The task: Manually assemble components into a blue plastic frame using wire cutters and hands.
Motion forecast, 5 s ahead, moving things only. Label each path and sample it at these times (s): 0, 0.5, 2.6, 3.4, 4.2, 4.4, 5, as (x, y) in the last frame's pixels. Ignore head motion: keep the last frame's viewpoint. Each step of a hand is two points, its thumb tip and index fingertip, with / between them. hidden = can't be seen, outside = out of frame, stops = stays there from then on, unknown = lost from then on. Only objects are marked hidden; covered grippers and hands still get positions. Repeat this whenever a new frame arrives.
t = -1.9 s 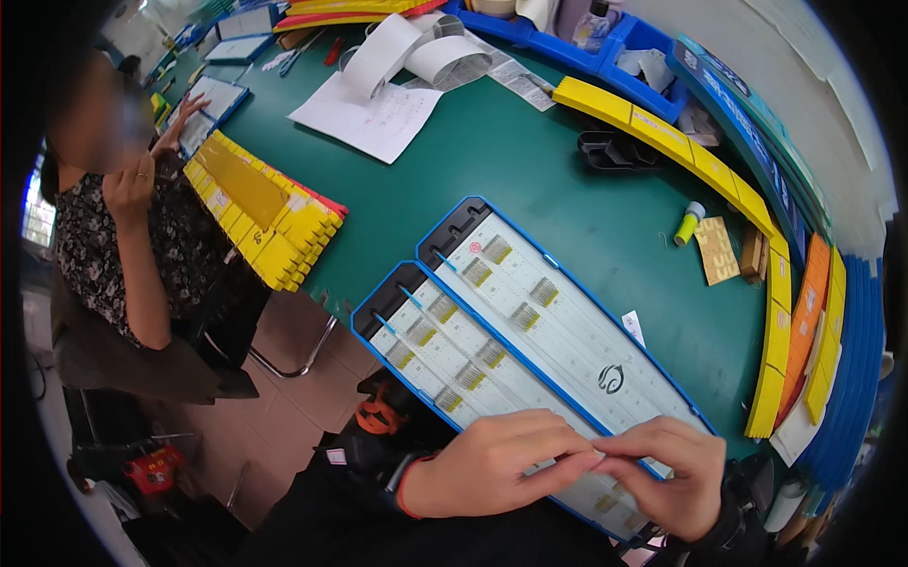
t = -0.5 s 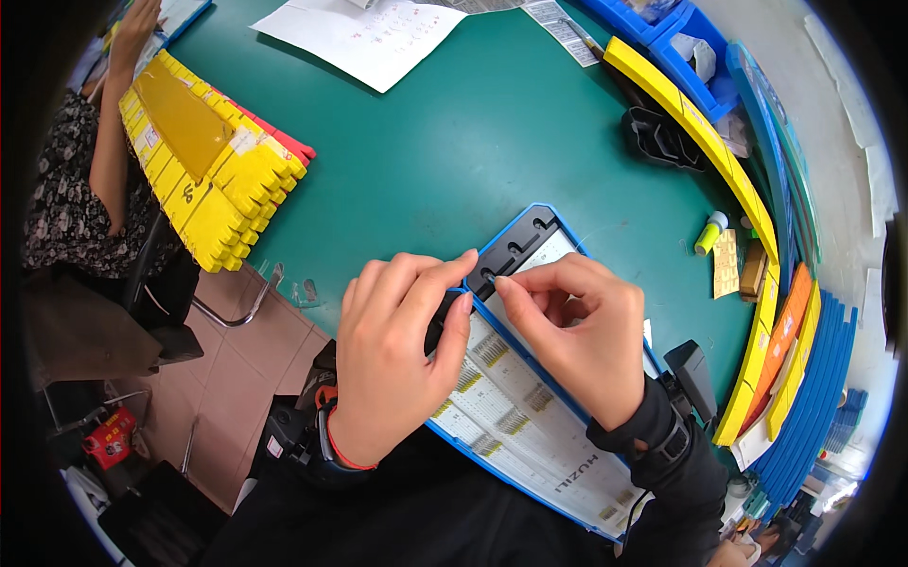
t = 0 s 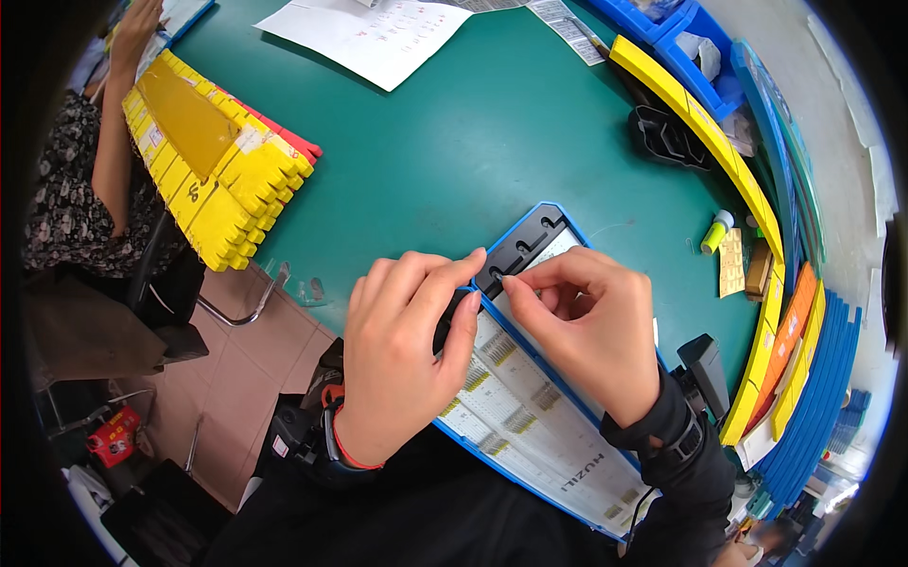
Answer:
small light-blue line peg: (501, 278) (497, 278) (501, 276) (500, 275) (510, 283) (489, 236) (489, 236)
left hand: (468, 299)/(475, 259) (467, 297)/(475, 257) (467, 295)/(485, 258) (468, 290)/(482, 265) (466, 291)/(488, 265) (455, 299)/(493, 274) (455, 292)/(481, 272)
right hand: (516, 289)/(524, 283) (515, 285)/(524, 282) (520, 286)/(529, 283) (521, 285)/(527, 278) (532, 301)/(542, 298) (578, 371)/(596, 317) (694, 282)/(695, 264)

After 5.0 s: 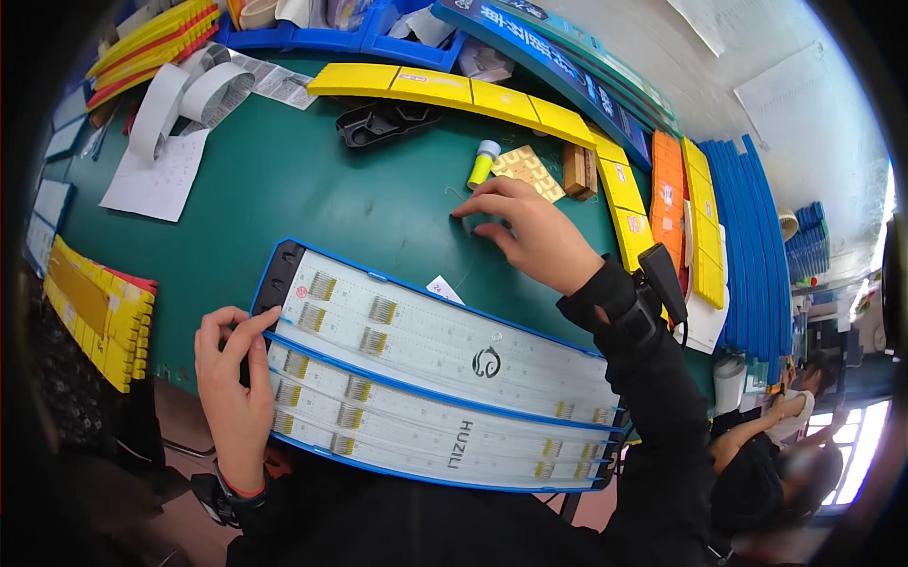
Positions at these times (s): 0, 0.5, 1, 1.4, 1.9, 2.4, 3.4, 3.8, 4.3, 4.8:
fishing hook with thin line: (451, 191) (451, 191) (451, 191) (451, 191) (482, 202) (493, 215) (539, 389) (523, 397) (535, 400) (564, 411)
left hand: (257, 341)/(268, 318) (228, 329)/(242, 308) (214, 311)/(227, 288) (209, 313)/(223, 290) (213, 312)/(228, 289) (218, 312)/(235, 288) (504, 434)/(502, 382) (505, 441)/(505, 398) (520, 442)/(512, 398) (404, 405)/(407, 362)
right hand: (481, 223)/(468, 208) (568, 251)/(566, 241) (654, 329)/(655, 323) (593, 298)/(597, 295) (499, 205)/(499, 206) (506, 218)/(505, 210) (554, 401)/(550, 384) (549, 416)/(543, 393) (549, 404)/(551, 398) (575, 411)/(577, 404)

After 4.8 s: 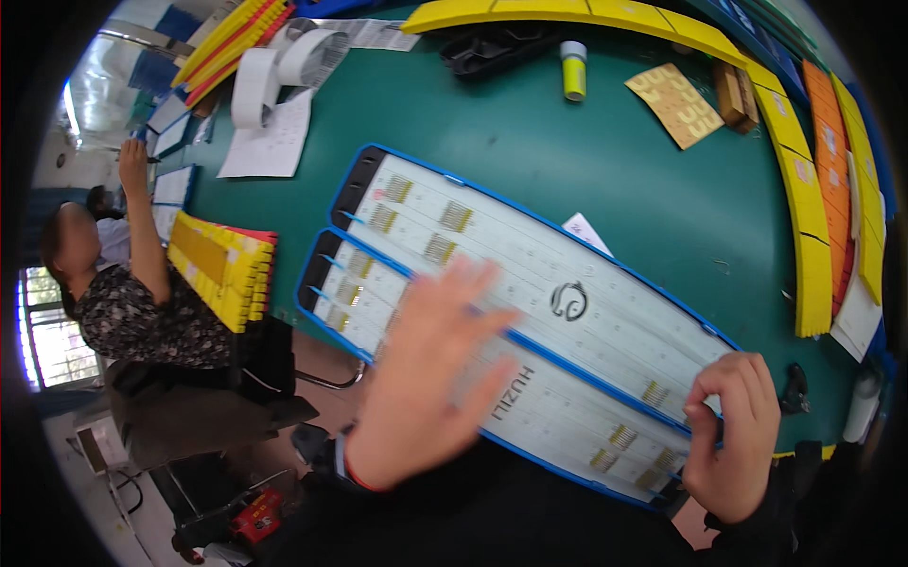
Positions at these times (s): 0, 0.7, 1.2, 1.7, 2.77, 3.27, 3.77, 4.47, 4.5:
black-handled wire cutters: (794, 390) (794, 390) (794, 390) (794, 390) (794, 390) (794, 390) (793, 396) (816, 430) (810, 422)
fishing hook with thin line: (688, 411) (657, 420) (649, 412) (672, 384) (651, 382) (651, 385) hidden hidden hidden
left hand: (502, 365)/(511, 315) (366, 241)/(362, 228) (396, 245)/(389, 242) (393, 253)/(386, 247) (623, 440)/(631, 385) (618, 439)/(629, 382) (601, 429)/(625, 373) (600, 393)/(626, 348) (610, 394)/(637, 348)
right hand: (704, 408)/(708, 403) (684, 428)/(686, 422) (677, 421)/(677, 412) (692, 385)/(696, 380) (675, 394)/(673, 385) (670, 404)/(674, 384) (768, 410)/(802, 362) (792, 457)/(843, 377) (795, 470)/(845, 383)

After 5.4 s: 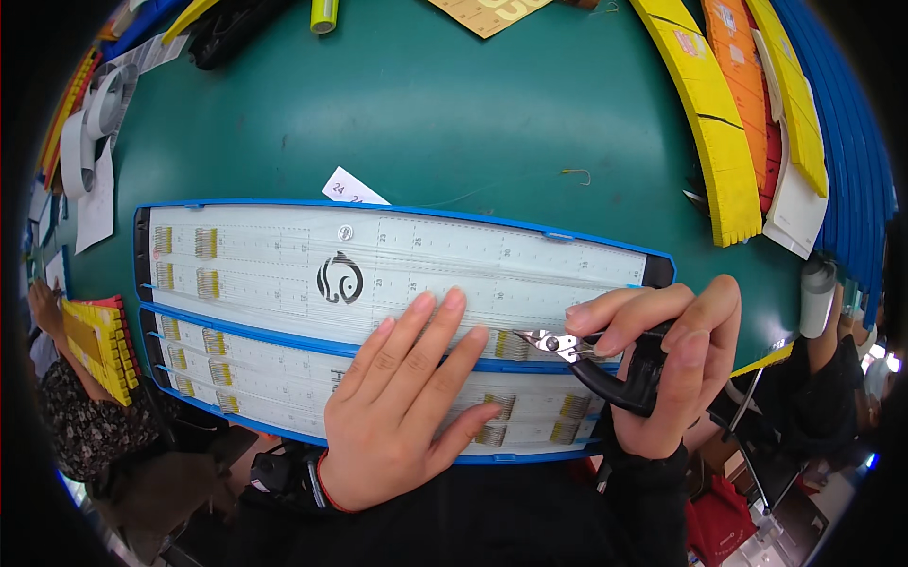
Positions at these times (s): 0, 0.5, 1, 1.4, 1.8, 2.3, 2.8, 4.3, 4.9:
blue plastic fishing rig case: (380, 346) (380, 346) (380, 346) (380, 346) (380, 346) (380, 346) (380, 346) (358, 348) (373, 355)
black-handled wire cutters: (603, 361) (625, 360) (621, 356) (618, 359) (617, 362) (618, 365) (611, 363) (631, 395) hidden
left hand: (485, 405)/(474, 333) (487, 405)/(476, 334) (477, 413)/(480, 333) (474, 408)/(472, 335) (474, 405)/(474, 333) (474, 404)/(474, 334) (487, 398)/(472, 334) (467, 449)/(460, 394) (539, 448)/(521, 359)
right hand: (688, 334)/(679, 323) (701, 334)/(698, 329) (692, 336)/(699, 328) (689, 329)/(693, 329) (694, 333)/(690, 329) (717, 341)/(691, 339) (698, 340)/(691, 337) (609, 369)/(615, 368) (596, 356)/(601, 356)

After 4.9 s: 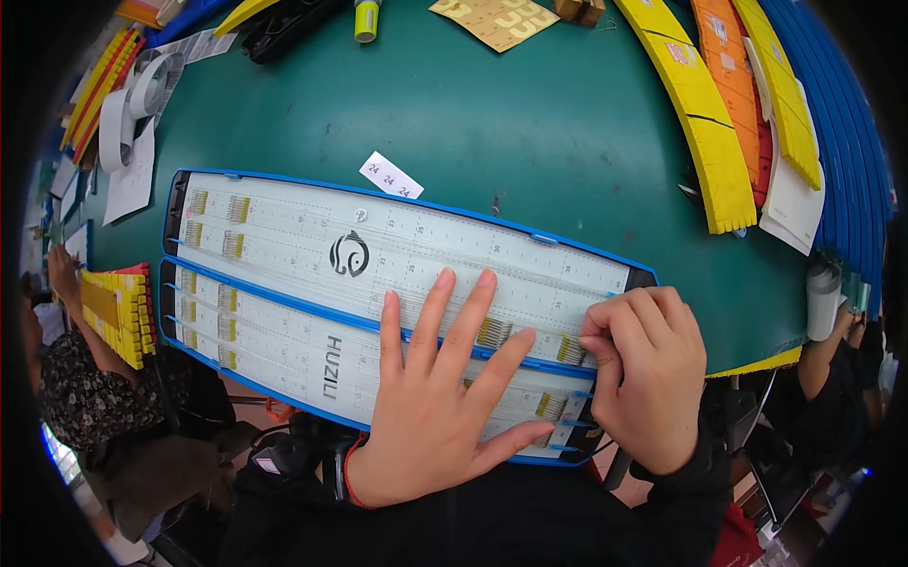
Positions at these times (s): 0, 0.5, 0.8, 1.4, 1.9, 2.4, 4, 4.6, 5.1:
black-handled wire cutters: hidden hidden hidden (688, 363) (650, 364) stops
left hand: (542, 427)/(527, 335) (556, 428)/(548, 342) unknown
right hand: (599, 337)/(602, 332) (597, 340)/(599, 330) (600, 341)/(602, 330) (776, 377)/(739, 349) (762, 351)/(718, 344) (752, 347)/(718, 355) (749, 347)/(712, 355) (752, 354)/(718, 358) (745, 345)/(714, 354)

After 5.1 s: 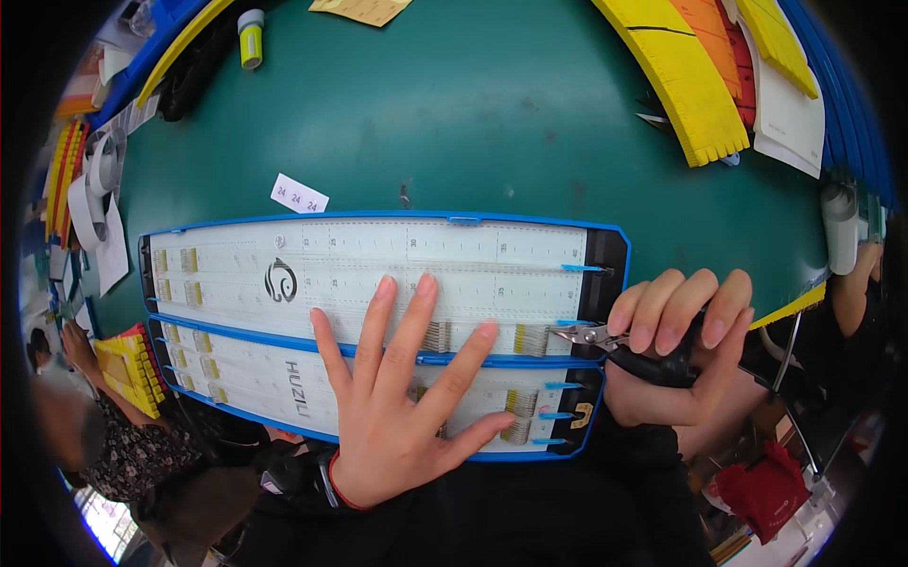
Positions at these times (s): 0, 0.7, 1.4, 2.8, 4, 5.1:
black-handled wire cutters: (631, 352) (639, 350) (670, 383) (635, 353) (638, 354) (760, 302)
left hand: (491, 416)/(479, 334) (502, 418)/(478, 333) (491, 439)/(478, 354) unknown
right hand: (757, 310)/(715, 326) (760, 311)/(722, 325) (792, 375)/(755, 375) (765, 327)/(721, 334) (765, 327)/(721, 340) (709, 273)/(737, 256)

